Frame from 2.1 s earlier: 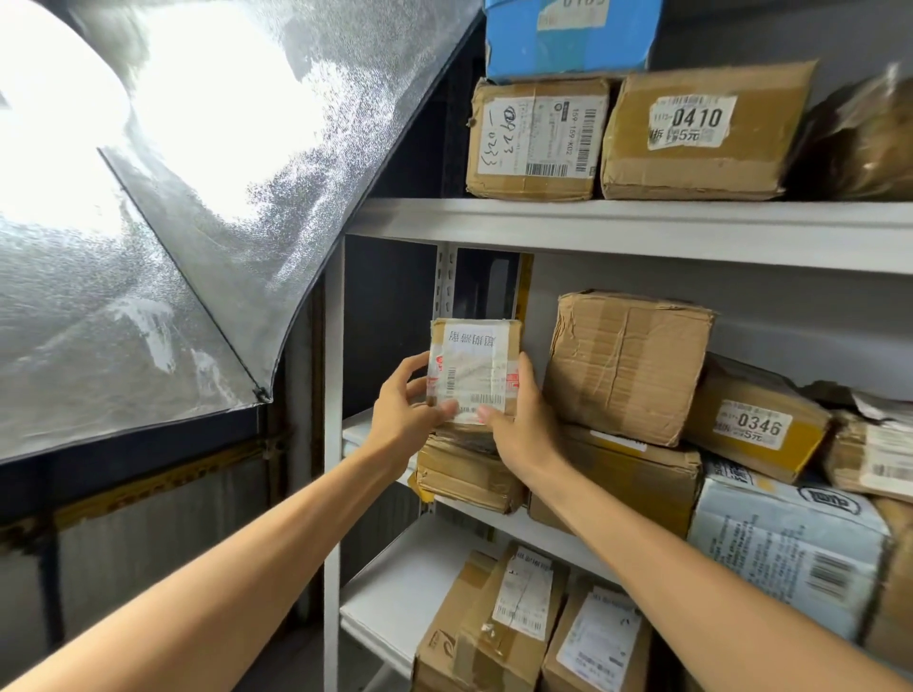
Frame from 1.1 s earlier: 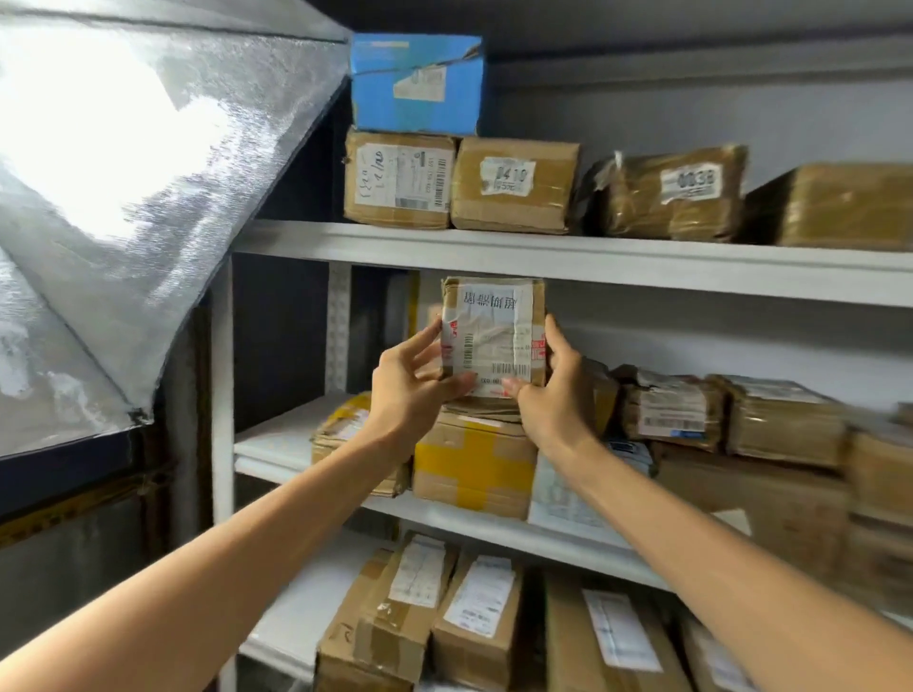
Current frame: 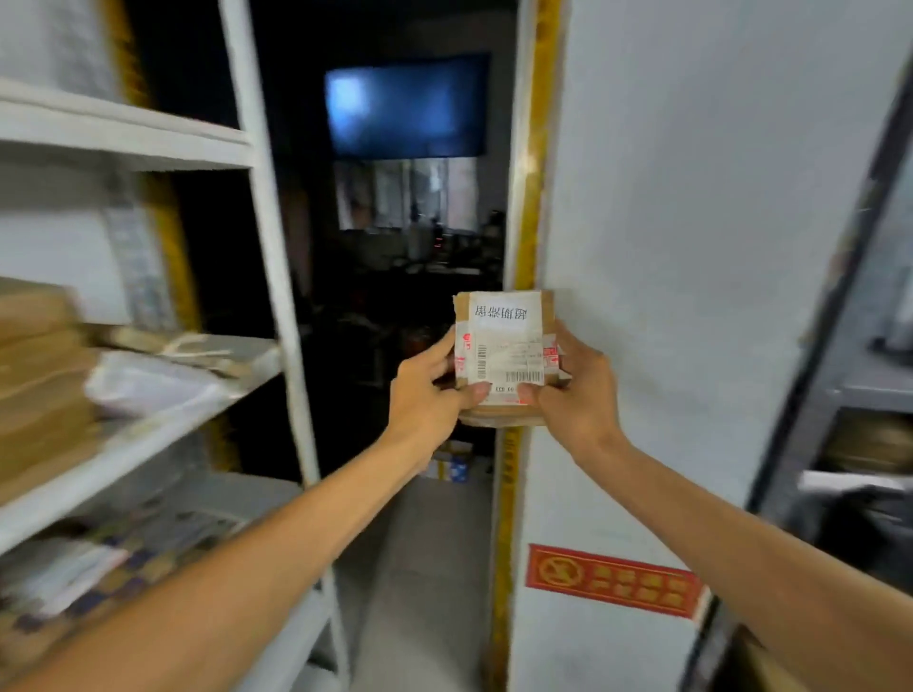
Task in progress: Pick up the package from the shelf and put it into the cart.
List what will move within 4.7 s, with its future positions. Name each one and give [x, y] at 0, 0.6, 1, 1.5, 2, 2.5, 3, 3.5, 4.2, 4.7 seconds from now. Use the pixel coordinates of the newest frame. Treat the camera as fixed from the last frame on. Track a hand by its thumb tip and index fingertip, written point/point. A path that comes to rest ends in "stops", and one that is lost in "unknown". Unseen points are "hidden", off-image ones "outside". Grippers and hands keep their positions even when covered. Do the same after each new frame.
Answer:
small cardboard box with a large white label: [505, 354] [896, 443] outside outside outside outside outside stops
left hand: [488, 393]/[467, 321] [853, 462]/[839, 398] outside outside outside outside outside outside outside [843, 566]/[848, 548]
right hand: [520, 386]/[529, 321] [908, 482]/outside outside outside outside outside outside outside outside [901, 614]/outside

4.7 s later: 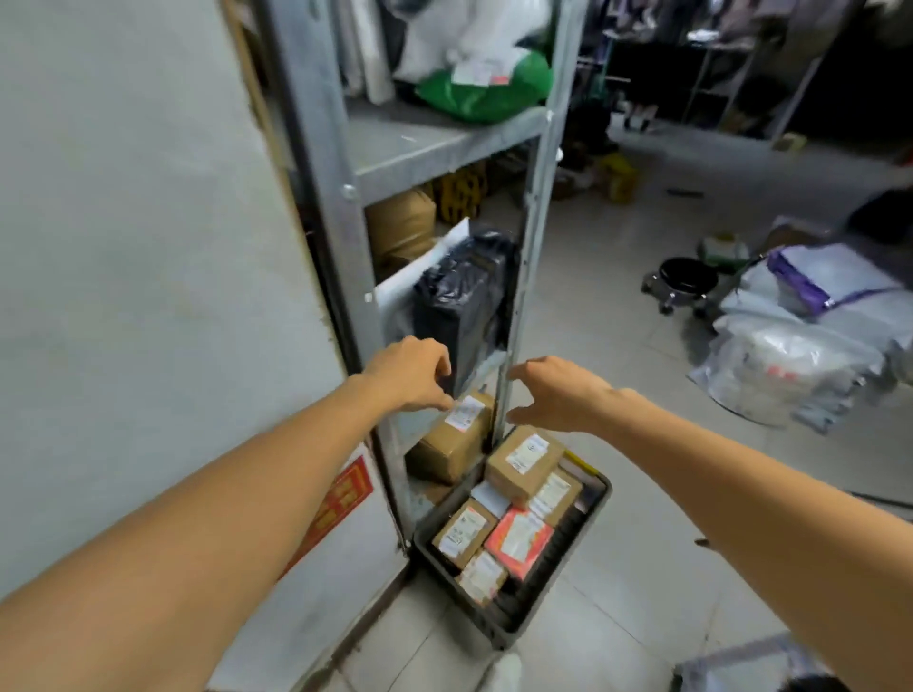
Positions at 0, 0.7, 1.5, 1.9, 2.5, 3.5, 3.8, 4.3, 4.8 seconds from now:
right hand: [506, 412]/[511, 378] outside unknown

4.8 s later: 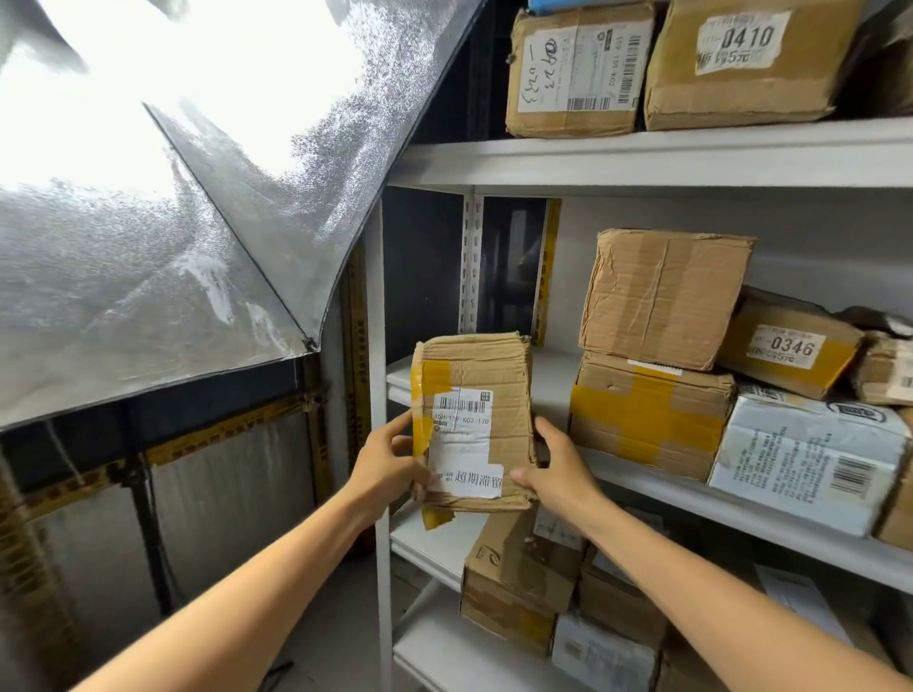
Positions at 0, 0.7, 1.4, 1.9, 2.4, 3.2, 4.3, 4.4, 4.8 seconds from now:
crumpled cardboard box with yellow tape: [474, 422] [596, 342] outside hidden hidden hidden hidden hidden hidden
left hand: [434, 481]/[443, 414] [527, 418]/[541, 326] outside unknown
right hand: [511, 473]/[512, 424] [609, 421]/[639, 367] unknown

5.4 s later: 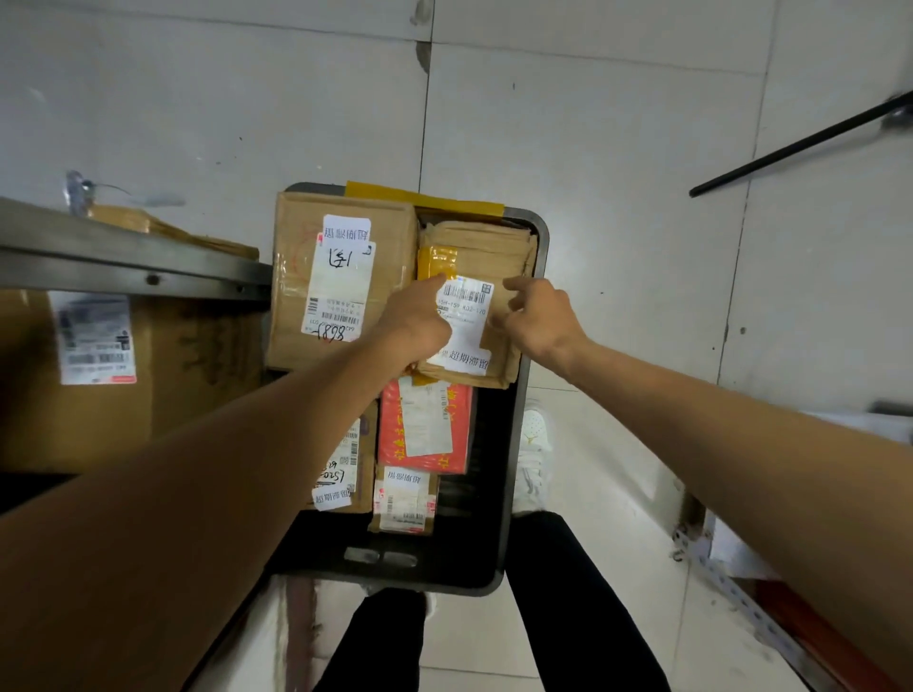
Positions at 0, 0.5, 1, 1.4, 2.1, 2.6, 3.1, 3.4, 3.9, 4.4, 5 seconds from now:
left hand: [432, 330]/[439, 266] [477, 117]/outside unknown
right hand: [489, 315]/[507, 279] [553, 168]/outside unknown

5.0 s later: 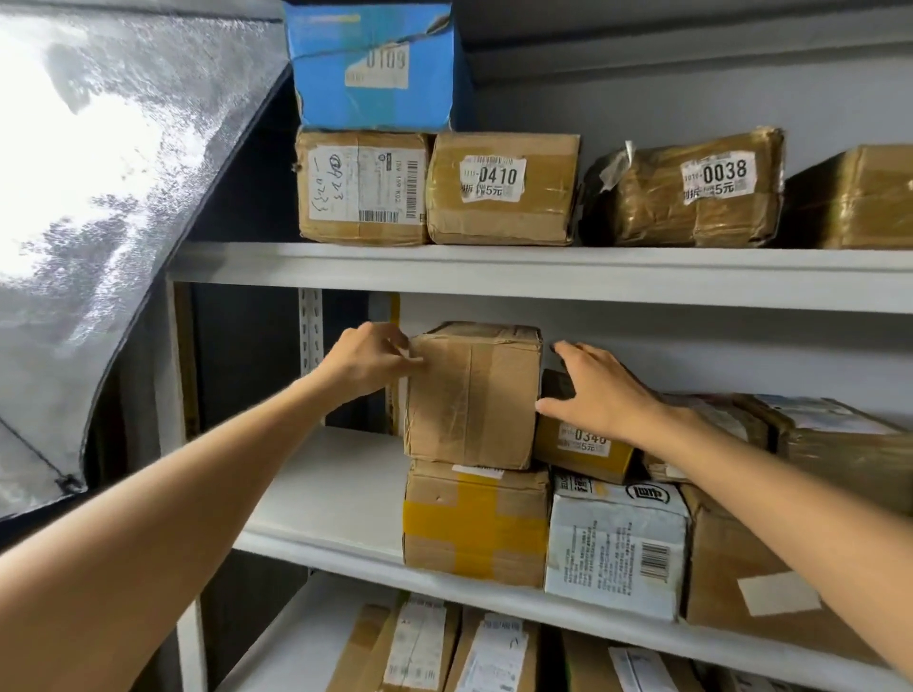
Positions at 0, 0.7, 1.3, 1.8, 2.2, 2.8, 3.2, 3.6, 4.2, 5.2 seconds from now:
plain brown box with a small white sticker: [474, 395] [479, 386] [477, 406] [516, 412] [707, 412] outside hidden hidden hidden hidden
left hand: [429, 361]/[410, 350] [448, 336]/[433, 349] [443, 435]/[412, 378] [464, 507]/[425, 378] [665, 510]/[608, 376] outside unknown
right hand: [528, 401]/[550, 333] [493, 342]/[524, 361] [489, 450]/[541, 377] [531, 546]/[607, 414] [764, 547]/[856, 403] unknown

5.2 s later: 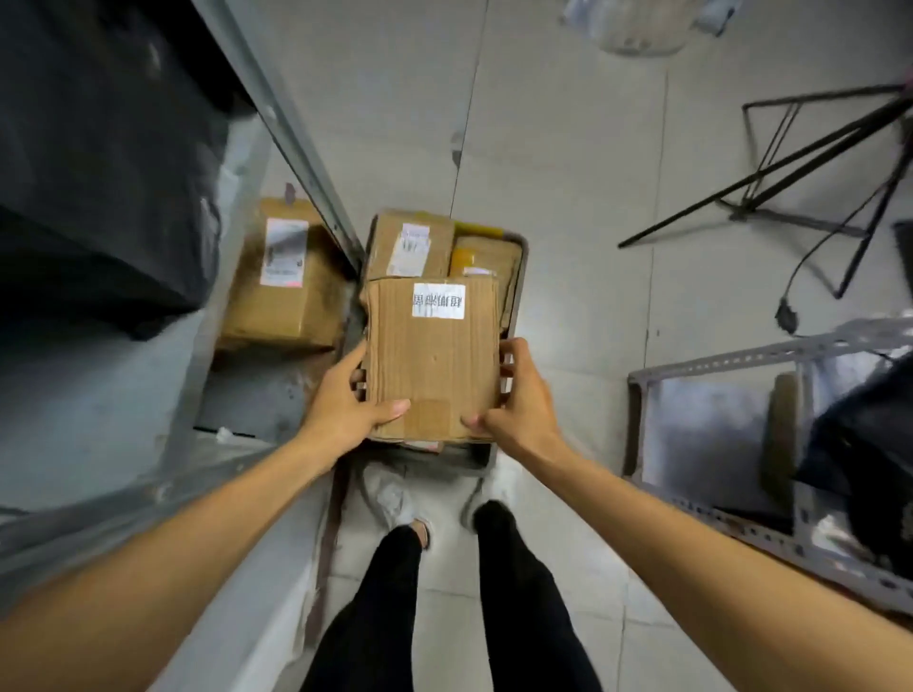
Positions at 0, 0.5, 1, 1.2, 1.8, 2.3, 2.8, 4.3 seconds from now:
plain brown box with a small white sticker: [432, 358] [395, 355] [383, 352] [384, 353] [384, 353] [384, 353] [384, 353] hidden
left hand: [409, 405]/[376, 330] [376, 376]/[360, 336] [370, 365]/[354, 333] [384, 350]/[372, 324] outside unknown
right hand: [463, 415]/[490, 352] [408, 389]/[426, 353] [395, 379]/[412, 351] [404, 360]/[422, 330] outside unknown

